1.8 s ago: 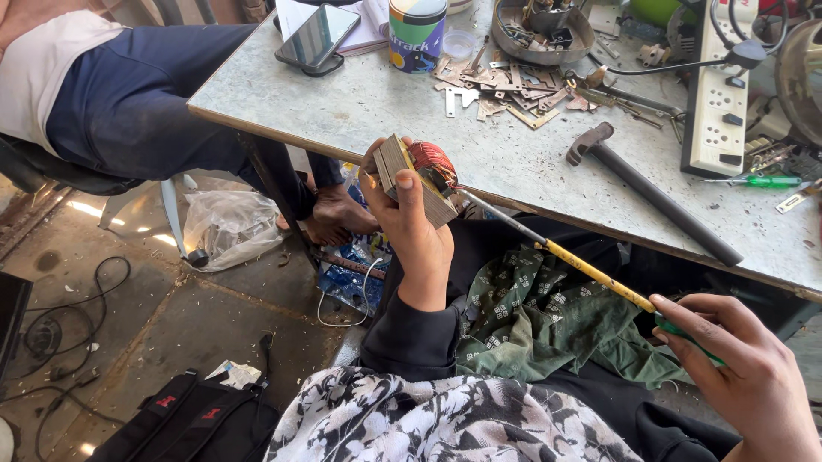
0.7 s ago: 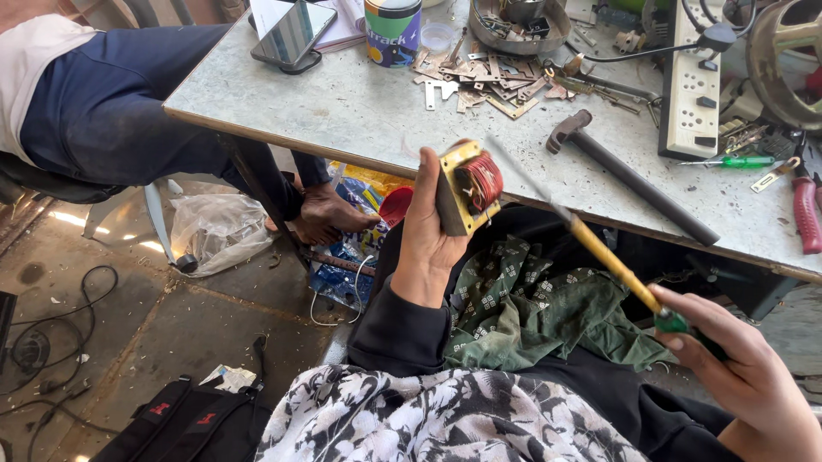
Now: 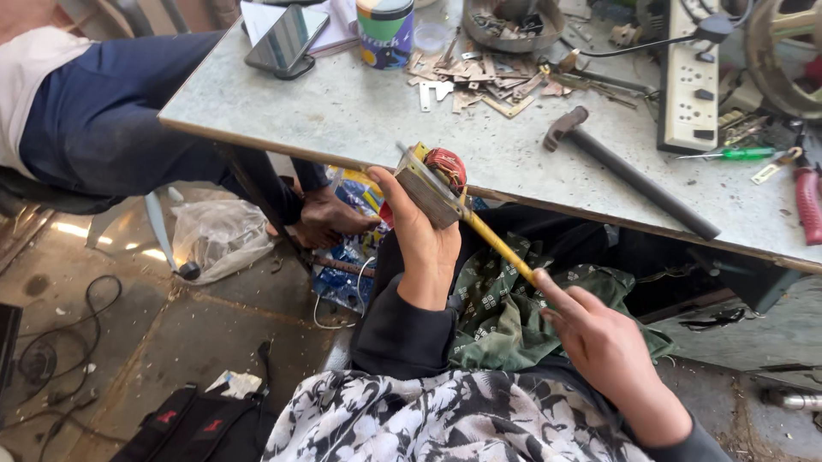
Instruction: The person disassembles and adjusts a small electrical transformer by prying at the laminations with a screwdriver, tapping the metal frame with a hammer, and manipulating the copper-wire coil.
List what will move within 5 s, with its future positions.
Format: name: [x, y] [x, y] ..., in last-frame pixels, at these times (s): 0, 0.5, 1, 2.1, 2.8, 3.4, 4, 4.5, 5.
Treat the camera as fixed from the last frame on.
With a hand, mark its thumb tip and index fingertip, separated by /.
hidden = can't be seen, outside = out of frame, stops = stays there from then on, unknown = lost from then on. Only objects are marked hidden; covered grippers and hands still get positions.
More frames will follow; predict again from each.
small transformer with copper coil: [432, 184] [492, 163] [549, 147] [545, 177] [542, 174] [536, 186] [582, 264] [590, 292] [595, 305]
long screwdriver with yellow shaft and green handle: [514, 261] [702, 179] [684, 174] stops
dark metal claw hammer: [629, 173] [629, 173] [640, 156] [793, 224] [662, 193] [629, 173] stops
left hand: [374, 177]/[418, 150] [494, 157]/[474, 134] [561, 180]/[549, 117] [536, 208]/[554, 147] [538, 195]/[546, 141] [531, 204]/[548, 146] [570, 210]/[623, 218] [591, 239]/[637, 246] [599, 255]/[646, 257]
right hand: [557, 318]/[557, 270] [715, 214]/[725, 187] [629, 166]/[636, 138] [713, 271]/[751, 217] [655, 219]/[662, 176] [592, 188]/[592, 155] [601, 281]/[614, 225] [609, 307]/[626, 262] [619, 325]/[633, 282]

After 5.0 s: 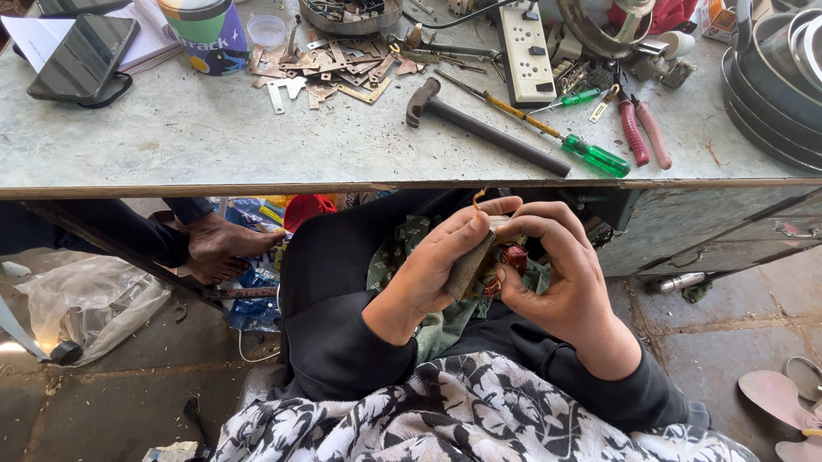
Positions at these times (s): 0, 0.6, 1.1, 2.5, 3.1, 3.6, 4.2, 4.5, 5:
small transformer with copper coil: [483, 259] [449, 226] [403, 196] [352, 212] [379, 218] [375, 220] [382, 215] [433, 222] [419, 232]
long screwdriver with yellow shaft and green handle: [536, 124] [536, 124] [546, 111] [436, 287] [441, 298] [439, 301] [445, 297] [530, 292] [476, 259]
left hand: [473, 211]/[516, 202] [408, 180]/[461, 168] [333, 167]/[387, 131] [285, 252]/[296, 157] [309, 265]/[339, 161] [308, 277]/[326, 167] [329, 268]/[339, 164] [382, 234]/[408, 164] [337, 212]/[423, 165]
right hand: [506, 271]/[506, 228] [558, 167]/[562, 141] [547, 113]/[543, 96] [455, 307]/[441, 277] [458, 319]/[427, 278] [456, 317]/[425, 279] [452, 310]/[440, 281] [544, 265]/[553, 236] [467, 263]/[463, 237]

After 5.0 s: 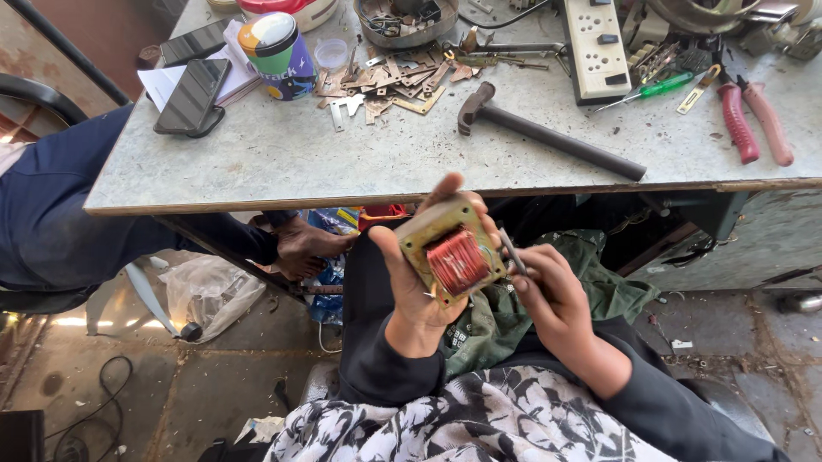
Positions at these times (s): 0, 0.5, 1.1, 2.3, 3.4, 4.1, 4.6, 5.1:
small transformer with copper coil: [451, 253] [383, 233] [407, 222] [434, 254] [471, 303] [470, 310] [471, 305] [469, 284]
long screwdriver with yellow shaft and green handle: [527, 276] [590, 162] [578, 100] stops
small green tester screwdriver: [651, 90] [651, 90] hidden [646, 83] [544, 307] [545, 315] [545, 319] [562, 333]
left hand: [368, 234]/[456, 184] [297, 227]/[373, 165] [336, 218]/[410, 155] [377, 277]/[452, 180] [394, 253]/[520, 249] [403, 256]/[526, 262] [440, 224]/[533, 256] [426, 217]/[507, 235]
right hand: [516, 280]/[511, 252] [585, 189]/[573, 138] [633, 80]/[631, 68] [666, 87]/[653, 62] [570, 329]/[534, 296] [586, 331]/[549, 301] [582, 332]/[547, 299] [562, 348]/[539, 290]

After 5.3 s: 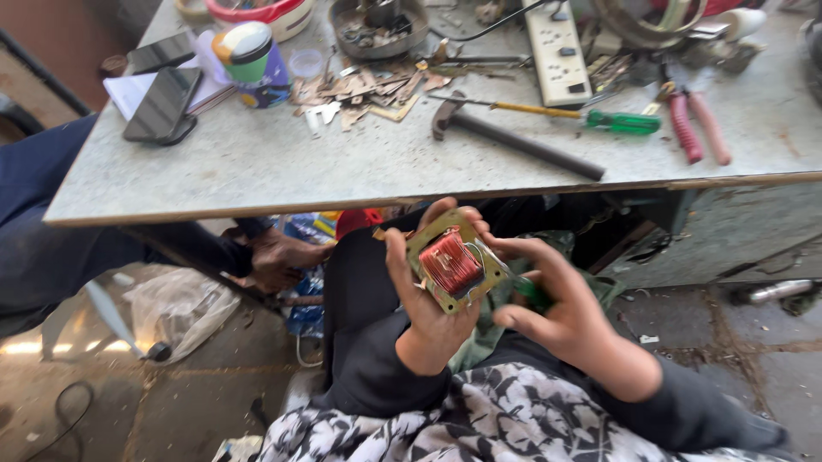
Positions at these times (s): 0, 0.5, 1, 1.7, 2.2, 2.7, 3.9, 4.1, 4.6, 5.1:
small transformer with copper coil: [453, 262] [467, 192] [445, 134] [444, 135] [444, 141] [444, 147] stops
dark metal claw hammer: [518, 141] [518, 141] [518, 141] [506, 106] [631, 111] [564, 147] [536, 132] stops
small green tester screwdriver: [524, 286] [532, 178] [549, 104] stops
left hand: [385, 233]/[448, 204] [442, 185]/[435, 146] [435, 149]/[422, 107] [454, 168]/[427, 117] [434, 170]/[432, 123] [432, 175]/[435, 127] [450, 181]/[431, 131] stops
right hand: [495, 316]/[498, 243] [504, 195]/[493, 164] [538, 122]/[541, 104] [493, 107]/[486, 87] [581, 139]/[583, 119] [553, 159]/[540, 119] [491, 163]/[494, 148] [482, 168]/[491, 157] stops

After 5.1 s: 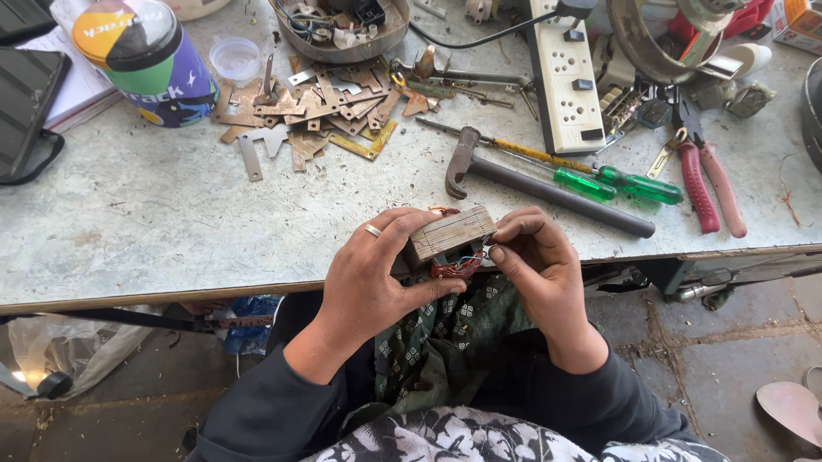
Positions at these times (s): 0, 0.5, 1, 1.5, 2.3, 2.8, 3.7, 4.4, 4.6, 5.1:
small transformer with copper coil: [452, 241] [454, 242] [449, 235] [450, 240] [450, 245] [440, 259] [429, 251] [428, 256] [427, 249] [429, 248]
long screwdriver with yellow shaft and green handle: [552, 159] [551, 157] [666, 150] [600, 302] [588, 319] [578, 343] [574, 375] [583, 377] [616, 411] [602, 385]
left hand: [463, 292]/[435, 216] [462, 287]/[433, 214] [451, 277]/[426, 204] [462, 286]/[432, 213] [470, 297]/[431, 223] [441, 309]/[427, 197] [457, 293]/[405, 208] [460, 294]/[400, 215] [453, 295]/[400, 211] [457, 296]/[409, 206]
right hand: [494, 254]/[502, 242] [519, 155]/[514, 136] [641, 162]/[640, 131] [568, 305]/[547, 262] [561, 324]/[537, 273] [549, 333]/[522, 274] [515, 320]/[500, 265] [524, 316]/[504, 261] [533, 335]/[516, 279] [524, 317]/[504, 262]

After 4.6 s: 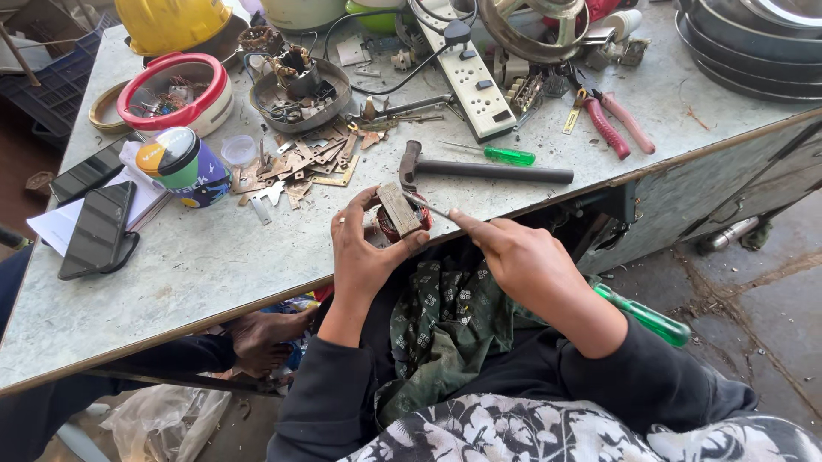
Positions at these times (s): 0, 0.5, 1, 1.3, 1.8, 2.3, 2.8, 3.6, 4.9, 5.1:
small transformer with copper coil: [399, 214] [400, 213] [409, 217] [410, 215] [406, 213] [413, 210] [413, 210] [405, 200] [423, 240] [422, 242]
long screwdriver with yellow shaft and green handle: [546, 267] [537, 260] [517, 254] [523, 252] [524, 222] [478, 174] stops
left hand: [427, 241]/[373, 194] [429, 240]/[377, 188] [436, 240]/[380, 194] [435, 243]/[382, 190] [430, 242]/[377, 184] [386, 224]/[358, 182] [370, 220]/[366, 213] [421, 209]/[356, 164] [345, 216]/[412, 179] [330, 225]/[430, 189]
right hand: [484, 244]/[454, 204] [476, 235]/[445, 197] [462, 227]/[431, 188] [463, 227]/[435, 190] [472, 205]/[444, 173] [429, 166]/[401, 149] [433, 168]/[414, 156] [433, 185]/[423, 172] [433, 195]/[427, 184] [435, 195]/[427, 183]

